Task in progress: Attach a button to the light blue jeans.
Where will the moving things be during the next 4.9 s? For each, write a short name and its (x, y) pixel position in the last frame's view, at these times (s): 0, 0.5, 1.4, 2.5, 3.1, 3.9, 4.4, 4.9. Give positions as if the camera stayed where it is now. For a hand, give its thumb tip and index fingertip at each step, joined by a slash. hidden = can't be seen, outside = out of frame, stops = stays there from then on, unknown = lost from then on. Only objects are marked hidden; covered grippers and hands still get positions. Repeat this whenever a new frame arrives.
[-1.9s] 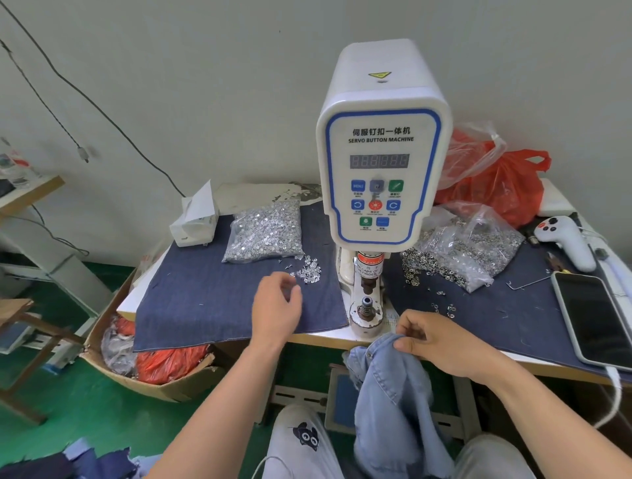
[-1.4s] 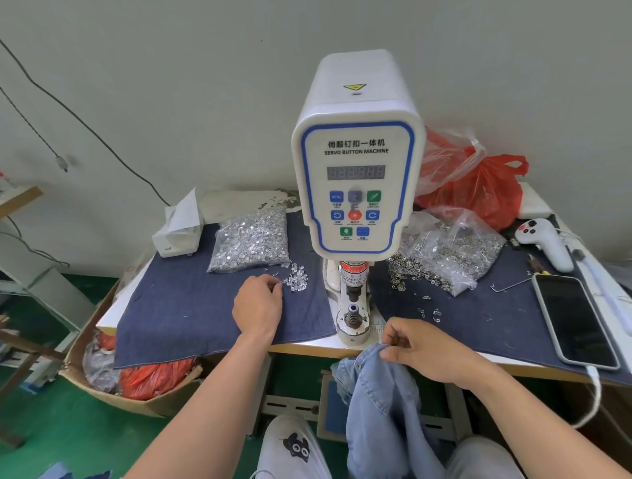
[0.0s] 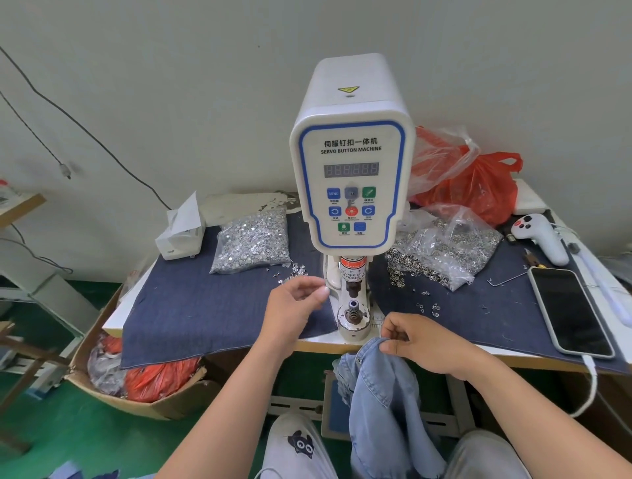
light blue jeans: (383, 410) (385, 411) (387, 412) (374, 401) (364, 382) stops
small silver button stud: (327, 287) (351, 297) (354, 301) hidden hidden hidden hidden hidden
left hand: (327, 291)/(326, 285) (346, 302)/(348, 296) (348, 303)/(347, 297) (344, 312)/(343, 332) (338, 298)/(335, 315) (330, 302)/(334, 316) (332, 300)/(337, 316) (329, 315)/(343, 324)
right hand: (380, 343)/(384, 343) (379, 345)/(384, 344) (380, 344)/(384, 343) (384, 308)/(397, 331) (383, 297)/(395, 316) (383, 298)/(393, 318) (383, 299)/(395, 320) (381, 300)/(386, 320)

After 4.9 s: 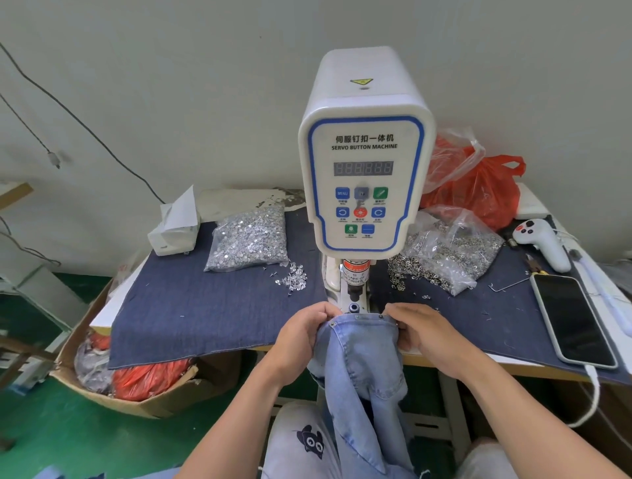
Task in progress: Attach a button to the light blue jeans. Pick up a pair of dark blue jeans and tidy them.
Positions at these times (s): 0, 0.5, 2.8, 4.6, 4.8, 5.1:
light blue jeans: (361, 390) (380, 416) hidden hidden hidden hidden
dark blue jeans: outside outside hidden (337, 446) (344, 446) (376, 442)
left hand: (328, 319)/(343, 329) (340, 369)/(345, 348) unknown
right hand: (382, 304)/(388, 325) (378, 335)/(391, 358) unknown

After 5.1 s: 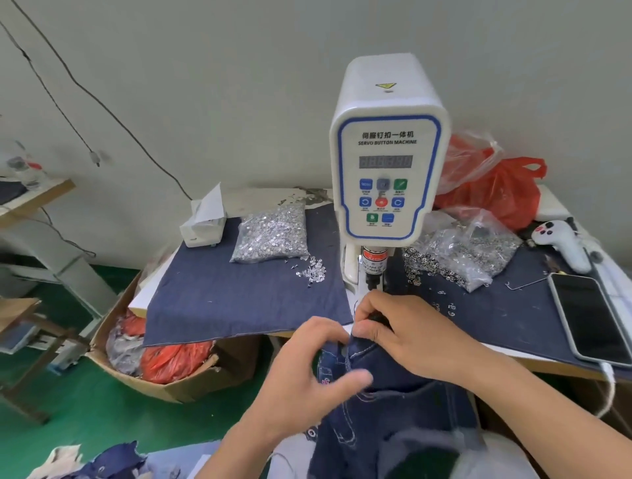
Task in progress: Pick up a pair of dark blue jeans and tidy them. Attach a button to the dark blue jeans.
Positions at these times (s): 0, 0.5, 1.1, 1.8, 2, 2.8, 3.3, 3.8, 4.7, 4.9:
dark blue jeans: (390, 415) (361, 396) (387, 407) (425, 399) (416, 404) (378, 393) (348, 384) (346, 380) (346, 394) (344, 397)
small silver button cap: hidden hidden hidden hidden hidden hidden hidden (438, 277) (376, 289) (374, 295)
left hand: (360, 365)/(352, 347) (342, 318)/(329, 325) (360, 340)/(359, 334) (390, 385)/(382, 384) (376, 373)/(371, 379) (364, 336)/(363, 346) (350, 330)/(351, 336) stops
right hand: (349, 329)/(362, 332) (397, 347)/(379, 335) (404, 362)/(395, 364) (396, 330)/(376, 329) (401, 315)/(405, 320) (447, 284)/(446, 281) (438, 289)/(440, 291) (430, 282)/(430, 281) (373, 291)/(376, 294) (373, 293)/(373, 296)

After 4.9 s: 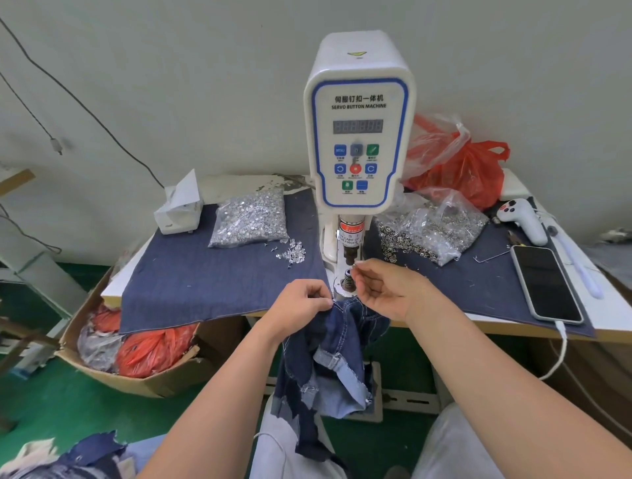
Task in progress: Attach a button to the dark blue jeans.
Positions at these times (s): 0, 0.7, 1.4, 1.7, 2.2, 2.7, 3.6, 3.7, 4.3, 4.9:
dark blue jeans: (326, 367) (329, 364) (378, 357) (385, 353) (381, 351) (379, 353) (383, 351) (380, 356) (376, 364) (351, 336)
small silver button stud: hidden hidden hidden hidden (302, 252) (344, 260) (350, 273) (350, 273) (350, 273) hidden
left hand: (328, 302)/(328, 308) (330, 301)/(331, 308) (335, 294)/(343, 298) (285, 264)/(280, 263) (301, 256)/(302, 249) (344, 262)/(345, 260) (335, 276)/(342, 277) (354, 306)/(362, 297) (361, 308)/(356, 311) (332, 270)/(334, 282)
right hand: (351, 267)/(351, 270) (356, 268)/(347, 270) (373, 293)/(368, 296) (370, 292)/(368, 297) (372, 290)/(369, 295) (371, 289)/(368, 293) (371, 294)/(367, 296) (372, 296)/(368, 298) (375, 310)/(368, 305) (366, 272)/(372, 282)

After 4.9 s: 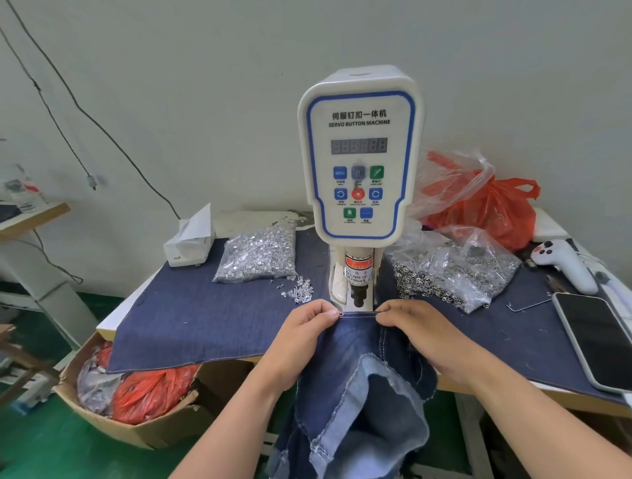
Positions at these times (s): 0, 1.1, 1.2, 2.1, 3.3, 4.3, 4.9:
dark blue jeans: (357, 395) (360, 393) (358, 394) (359, 396) (383, 425) (378, 413) (331, 405)
left hand: (337, 312)/(339, 326) (335, 317)/(336, 326) (336, 316)/(336, 326) (337, 315)/(334, 327) (349, 354)/(350, 369) (344, 368)/(349, 349) (317, 337)/(326, 343)
right hand: (377, 315)/(383, 329) (376, 312)/(371, 327) (375, 311)/(371, 326) (377, 311)/(372, 328) (400, 348)/(400, 362) (393, 339)/(405, 355) (428, 301)/(436, 300)

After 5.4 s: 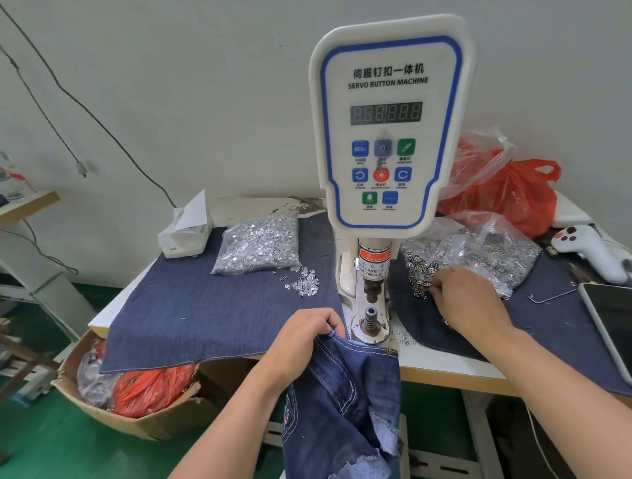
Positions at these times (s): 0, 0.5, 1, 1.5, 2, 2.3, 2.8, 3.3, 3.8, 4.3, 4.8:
dark blue jeans: (343, 407) (342, 411) (342, 414) (343, 412) (343, 413) (343, 415) (342, 417) (351, 425) (414, 423) (409, 428) (408, 430)
small silver button cap: hidden hidden (419, 278) (391, 310) (372, 309) (371, 307) (372, 303) hidden hidden hidden hidden
small silver button stud: hidden hidden hidden hidden hidden hidden hidden hidden hidden (292, 278) (367, 300)
left hand: (326, 329)/(339, 343) (326, 328)/(339, 343) (326, 328)/(340, 342) (326, 328)/(340, 343) (326, 329)/(341, 343) (325, 330)/(340, 343) (324, 329)/(339, 343) (330, 337)/(346, 345) (280, 285)/(278, 279) (285, 276)/(288, 276) (363, 301)/(366, 301)
right hand: (436, 286)/(438, 290) (430, 279)/(439, 293) (424, 281)/(419, 283) (393, 310)/(393, 309) (376, 316)/(372, 313) (375, 311)/(370, 312) (374, 306)/(366, 306) (387, 362)/(394, 359) (392, 352)/(400, 352) stops

